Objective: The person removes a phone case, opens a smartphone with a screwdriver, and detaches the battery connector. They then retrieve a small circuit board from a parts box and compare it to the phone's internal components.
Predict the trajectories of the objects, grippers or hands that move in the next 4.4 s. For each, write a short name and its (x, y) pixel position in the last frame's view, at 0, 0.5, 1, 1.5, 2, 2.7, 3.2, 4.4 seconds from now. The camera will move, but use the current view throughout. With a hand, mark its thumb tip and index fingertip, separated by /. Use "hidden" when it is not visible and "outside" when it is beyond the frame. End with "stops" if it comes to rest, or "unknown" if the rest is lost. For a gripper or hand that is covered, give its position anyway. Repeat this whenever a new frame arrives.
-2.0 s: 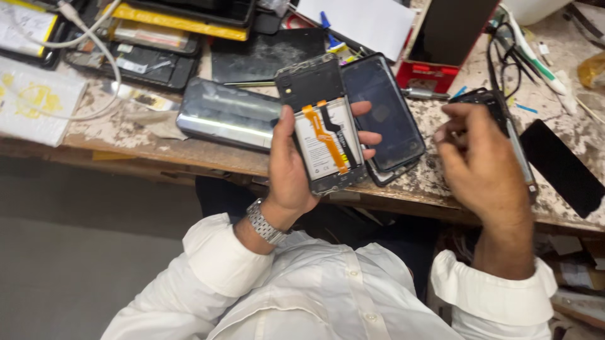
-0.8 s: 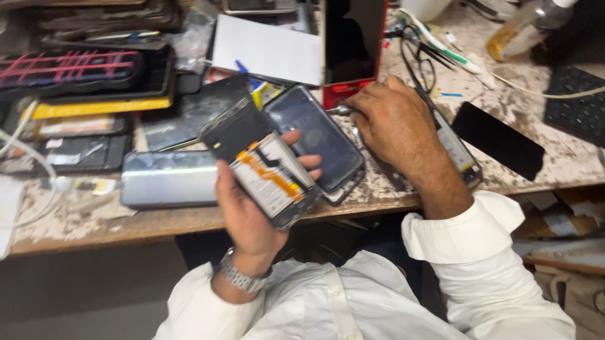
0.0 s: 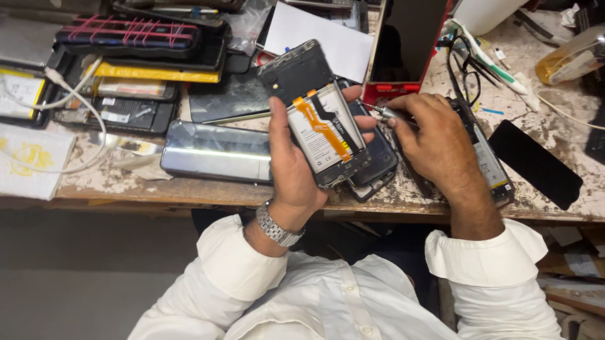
opened black smartphone with orange and black flex cables: (314, 114) (316, 97) (322, 101) (327, 109) (321, 108) (317, 107) (312, 123) (326, 151)
small silver precision screwdriver: (390, 115) (435, 151) (416, 166) (406, 171) (412, 169) (412, 168) (400, 179) (409, 202)
left hand: (269, 103)/(340, 84) (271, 86)/(348, 72) (278, 93)/(358, 77) (292, 106)/(365, 92) (281, 96)/(353, 85) (277, 96)/(349, 84) (272, 109)/(341, 102) (291, 126)/(353, 129)
right hand: (391, 120)/(393, 105) (430, 156)/(439, 136) (419, 174)/(427, 157) (404, 181)/(410, 167) (398, 182)/(418, 154) (405, 176)/(416, 154) (399, 190)/(402, 178) (415, 222)/(420, 212)

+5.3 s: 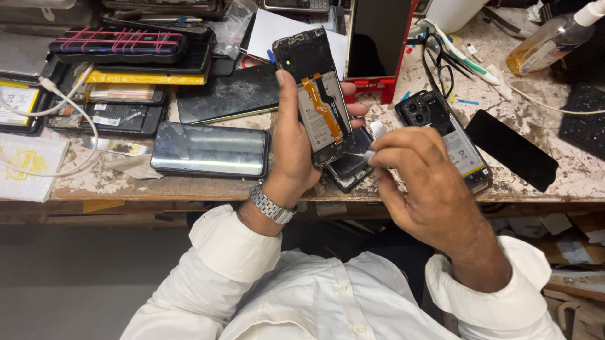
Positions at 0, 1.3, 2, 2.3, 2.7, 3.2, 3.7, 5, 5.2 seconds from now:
opened black smartphone with orange and black flex cables: (315, 96) (305, 82) (316, 97) (319, 88) (330, 83) (331, 83) (332, 79) (334, 96) (334, 91)
small silver precision screwdriver: (375, 158) (377, 137) (389, 134) (377, 144) (385, 137) (390, 134) (388, 134) (409, 133) (398, 153)
left hand: (278, 77)/(344, 80) (269, 65)/(333, 64) (285, 73)/(338, 80) (282, 66)/(344, 68) (295, 62)/(359, 71) (298, 62)/(362, 71) (298, 59)/(358, 66) (306, 69)/(355, 77) (301, 65)/(358, 72)
right hand: (374, 173)/(379, 155) (383, 150)/(379, 135) (393, 144)/(393, 131) (377, 153)/(382, 138) (384, 147)/(389, 132) (378, 148)/(389, 120) (391, 136)/(393, 108) (408, 142)/(410, 131) (401, 162)/(405, 148)

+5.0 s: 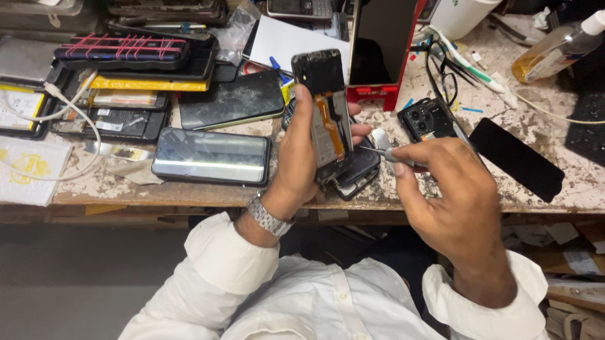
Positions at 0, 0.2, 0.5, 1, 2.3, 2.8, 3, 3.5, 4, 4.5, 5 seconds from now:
opened black smartphone with orange and black flex cables: (324, 115) (324, 110) (325, 111) (325, 110) (327, 109) (324, 109) (320, 108) (319, 100) (324, 116) (324, 118) (318, 113)
small silver precision screwdriver: (398, 157) (386, 178) (380, 183) (379, 182) (374, 177) (379, 175) (378, 176) (379, 163) (395, 149) (395, 174) (366, 194)
left hand: (295, 90)/(346, 95) (290, 85)/(350, 91) (288, 86)/(354, 95) (291, 90)/(353, 96) (296, 86)/(352, 93) (293, 87)/(350, 92) (291, 88)/(346, 92) (287, 78)/(341, 84) (297, 97)/(344, 99) (294, 94)/(349, 99) (283, 89)/(345, 95)
right hand: (398, 166)/(399, 155) (389, 187)/(393, 174) (383, 194)/(384, 179) (382, 193)/(382, 179) (373, 190)/(377, 169) (371, 182)/(377, 158) (369, 185)/(378, 155) (365, 174)/(381, 149) (397, 157)/(395, 145) (395, 181)/(401, 169) (367, 203)/(369, 188)

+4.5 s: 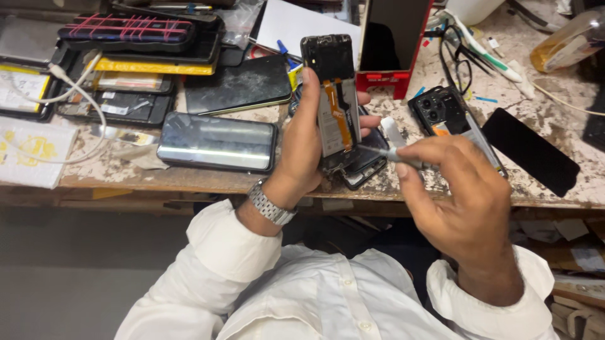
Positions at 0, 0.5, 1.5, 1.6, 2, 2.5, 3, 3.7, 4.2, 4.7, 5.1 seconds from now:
opened black smartphone with orange and black flex cables: (332, 102) (326, 97) (320, 94) (321, 94) (320, 94) (316, 95) (310, 97) (320, 113) (318, 108) (317, 105) (315, 102)
small silver precision screwdriver: (401, 158) (371, 177) (365, 170) (364, 171) (369, 173) (360, 174) (384, 163) (369, 182) (351, 180) (348, 178) (345, 173)
left hand: (303, 76)/(358, 83) (291, 71)/(353, 79) (288, 71)/(345, 76) (289, 71)/(344, 75) (287, 70)/(341, 75) (286, 73)/(340, 76) (282, 78)/(331, 79) (286, 85)/(346, 93) (278, 82)/(343, 87) stops
right hand: (401, 165)/(407, 153) (372, 186)/(375, 171) (360, 185)/(363, 160) (360, 177)/(368, 148) (358, 186)/(371, 157) (366, 172)/(365, 156) (383, 168)/(389, 157) (366, 187)/(372, 174) (348, 190)/(353, 176) (345, 194)/(352, 172) (348, 177)/(348, 161)

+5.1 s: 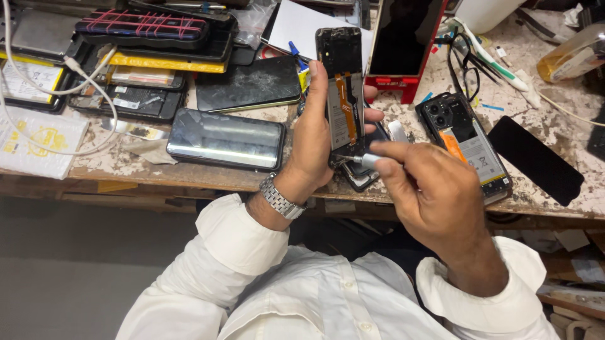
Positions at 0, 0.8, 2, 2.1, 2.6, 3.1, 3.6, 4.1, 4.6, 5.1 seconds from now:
opened black smartphone with orange and black flex cables: (342, 94) (340, 90) (341, 84) (340, 84) (338, 126) (343, 139) (278, 144) (273, 150) (309, 171) (359, 162)
small silver precision screwdriver: (373, 161) (370, 153) (381, 149) (383, 149) (422, 164) (452, 176) (418, 179) (439, 199) stops
left hand: (309, 69)/(365, 80) (308, 66)/(361, 75) (310, 62)/(362, 70) (311, 61)/(364, 71) (312, 110)/(355, 122) (328, 124)/(344, 107) (282, 125)/(306, 129) (281, 139)/(301, 139) (275, 162)/(324, 143) (327, 131)/(369, 129)
right hand: (376, 166)/(377, 149) (375, 160)/(372, 145) (377, 154)/(382, 140) (382, 160)/(386, 147) (397, 164)/(399, 154) (421, 173)/(431, 167) (393, 181)/(406, 175) (448, 296)/(446, 309) (392, 278)/(402, 258) (411, 231)/(417, 219)

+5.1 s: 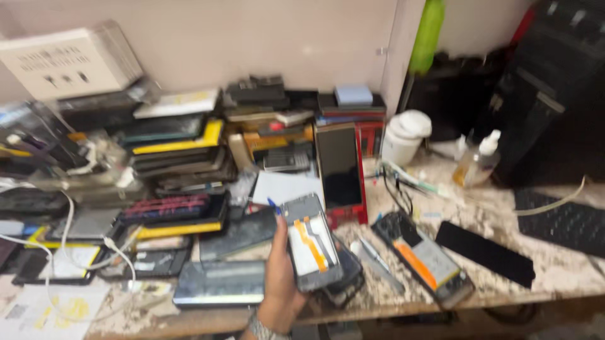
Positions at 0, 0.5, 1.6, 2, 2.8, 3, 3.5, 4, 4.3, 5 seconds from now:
opened black smartphone with orange and black flex cables: (310, 242) (291, 214) (290, 217) (282, 219) (257, 214) (232, 215) (241, 202) (245, 198) stops
small silver precision screwdriver: (371, 250) (371, 250) (371, 250) (371, 250) (371, 250) (371, 250) (345, 222) (325, 228) (324, 231) (314, 228)
left hand: (277, 220)/(312, 214) (241, 209)/(300, 188) (252, 204)/(307, 198) (245, 203)/(302, 197) (214, 208)/(277, 192) (182, 217)/(242, 188) (200, 202)/(258, 179) (206, 197)/(262, 176) (204, 200)/(263, 177) (211, 196)/(269, 180)
right hand: (408, 323)/(410, 309) outside (325, 281)/(325, 261) (320, 280)/(321, 258) (314, 274)/(318, 252) (342, 246)/(343, 237) (343, 228)/(356, 219) (325, 230)/(326, 217) (323, 233)/(321, 220) (311, 231)/(308, 210)

